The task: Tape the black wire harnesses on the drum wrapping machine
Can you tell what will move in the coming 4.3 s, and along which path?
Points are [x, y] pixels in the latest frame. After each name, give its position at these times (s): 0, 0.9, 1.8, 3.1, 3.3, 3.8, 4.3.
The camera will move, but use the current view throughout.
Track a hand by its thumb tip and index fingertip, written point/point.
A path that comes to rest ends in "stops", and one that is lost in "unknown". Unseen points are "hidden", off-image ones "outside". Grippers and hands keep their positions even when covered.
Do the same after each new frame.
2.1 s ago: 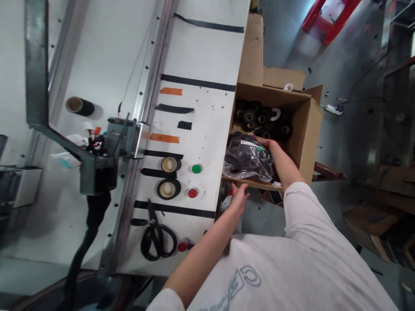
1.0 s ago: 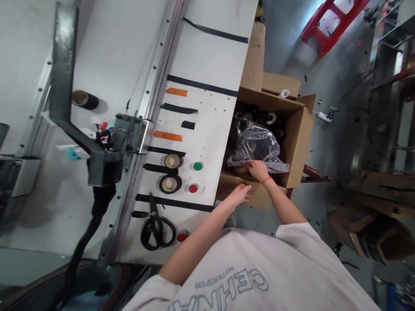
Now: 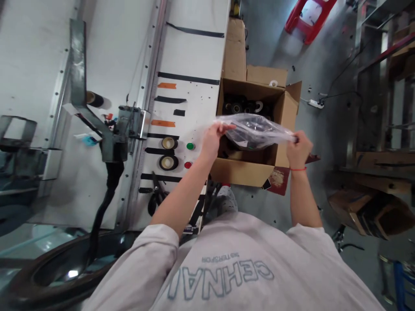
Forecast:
clear plastic bag: [254, 131] [250, 129] [261, 174] [231, 201] [237, 225] stops
left hand: [222, 121]/[222, 133] [224, 164]/[221, 175] [227, 170]/[229, 159] [226, 238]/[229, 223] [208, 249]/[211, 237] [201, 241]/[205, 234] [206, 241]/[208, 232]

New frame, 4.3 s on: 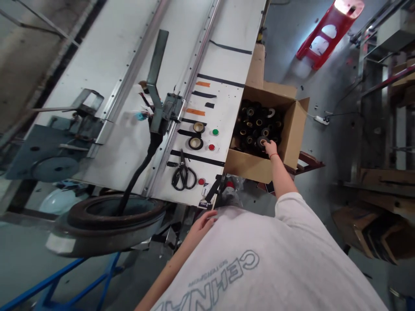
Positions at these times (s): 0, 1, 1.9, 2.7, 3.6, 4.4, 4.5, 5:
black tape roll: [263, 143] [141, 240] [152, 258] [179, 216] [161, 226] [157, 216] [159, 217] [149, 225]
left hand: [217, 219]/[218, 215] [105, 247]/[137, 248] [130, 262]/[145, 266] [163, 217]/[173, 209] [145, 216]/[153, 225] [136, 228]/[136, 229] [139, 225]/[134, 230] [123, 229]/[122, 234]
right hand: [264, 144]/[265, 143] outside/[78, 252] [115, 301]/[127, 276] [151, 231]/[165, 235] [119, 261]/[130, 250] [155, 232]/[138, 216] [158, 236]/[143, 220] [125, 243]/[136, 234]

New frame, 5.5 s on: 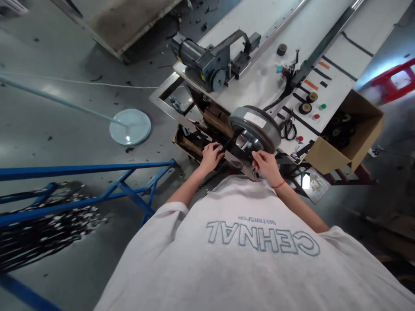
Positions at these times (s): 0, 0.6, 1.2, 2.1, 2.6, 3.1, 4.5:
left hand: [223, 153]/[222, 153] [227, 154]/[229, 150] [229, 147]/[229, 152] [234, 155]/[231, 162] [223, 169]/[220, 177] [222, 170]/[220, 180] [234, 159]/[233, 166]
right hand: [251, 151]/[255, 163] [252, 149]/[253, 157] [254, 150]/[255, 158] [246, 154]/[249, 163] [238, 140]/[238, 148] unknown

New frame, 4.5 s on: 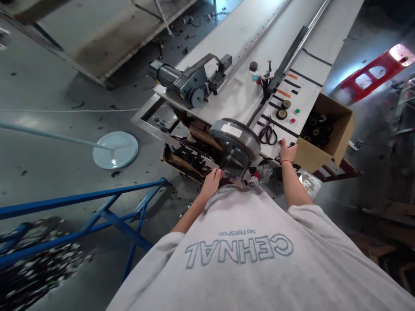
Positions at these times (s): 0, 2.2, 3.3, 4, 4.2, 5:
black scissors: [268, 133] [268, 133] hidden [266, 130] [271, 134] [269, 180]
black wire harness: [254, 114] [257, 113] [259, 107] [249, 110] stops
left hand: [220, 169]/[221, 176] [211, 185]/[210, 191] [224, 154]/[225, 159] [220, 145]/[212, 152] [217, 142]/[211, 151] [219, 148]/[221, 162]
right hand: [283, 139]/[293, 143] [283, 141]/[290, 144] [218, 114]/[227, 123] [263, 139]/[273, 129] [265, 141]/[268, 137] [267, 165]/[266, 186]

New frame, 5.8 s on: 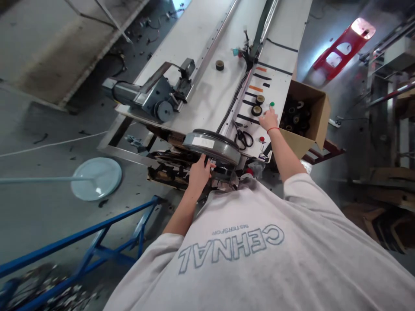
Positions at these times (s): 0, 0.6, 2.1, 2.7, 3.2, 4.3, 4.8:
black wire harness: [228, 114] [231, 115] [219, 110] [227, 111] [228, 112] [228, 110] [232, 108]
left hand: [209, 161]/[211, 158] [210, 180]/[209, 178] [193, 169]/[199, 173] [208, 176]/[210, 176] [207, 187]/[209, 194] [209, 177]/[209, 180] [200, 204]/[198, 208]
right hand: [260, 117]/[263, 114] [262, 119]/[268, 105] [212, 164]/[209, 165] [197, 165]/[196, 157] unknown

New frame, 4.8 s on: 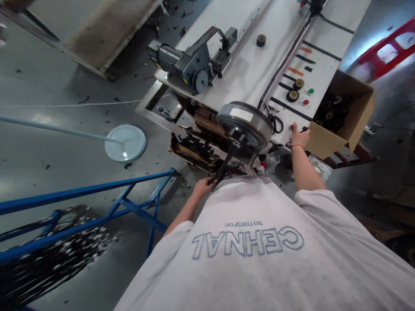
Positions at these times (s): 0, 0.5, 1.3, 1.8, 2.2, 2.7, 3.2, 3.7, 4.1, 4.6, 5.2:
black wire harness: [266, 91] [265, 93] [267, 95] [266, 92] [264, 96] [263, 95] [264, 96] [263, 98] [230, 150] [231, 153] [231, 150]
left hand: [217, 181]/[214, 185] [214, 181]/[210, 189] [225, 156]/[228, 163] [225, 156]/[228, 164] [230, 167]/[227, 171] [224, 167]/[221, 174] [230, 154]/[230, 159] [230, 158]/[227, 164] [214, 180]/[211, 192] [218, 185]/[216, 191] [227, 168]/[227, 172]

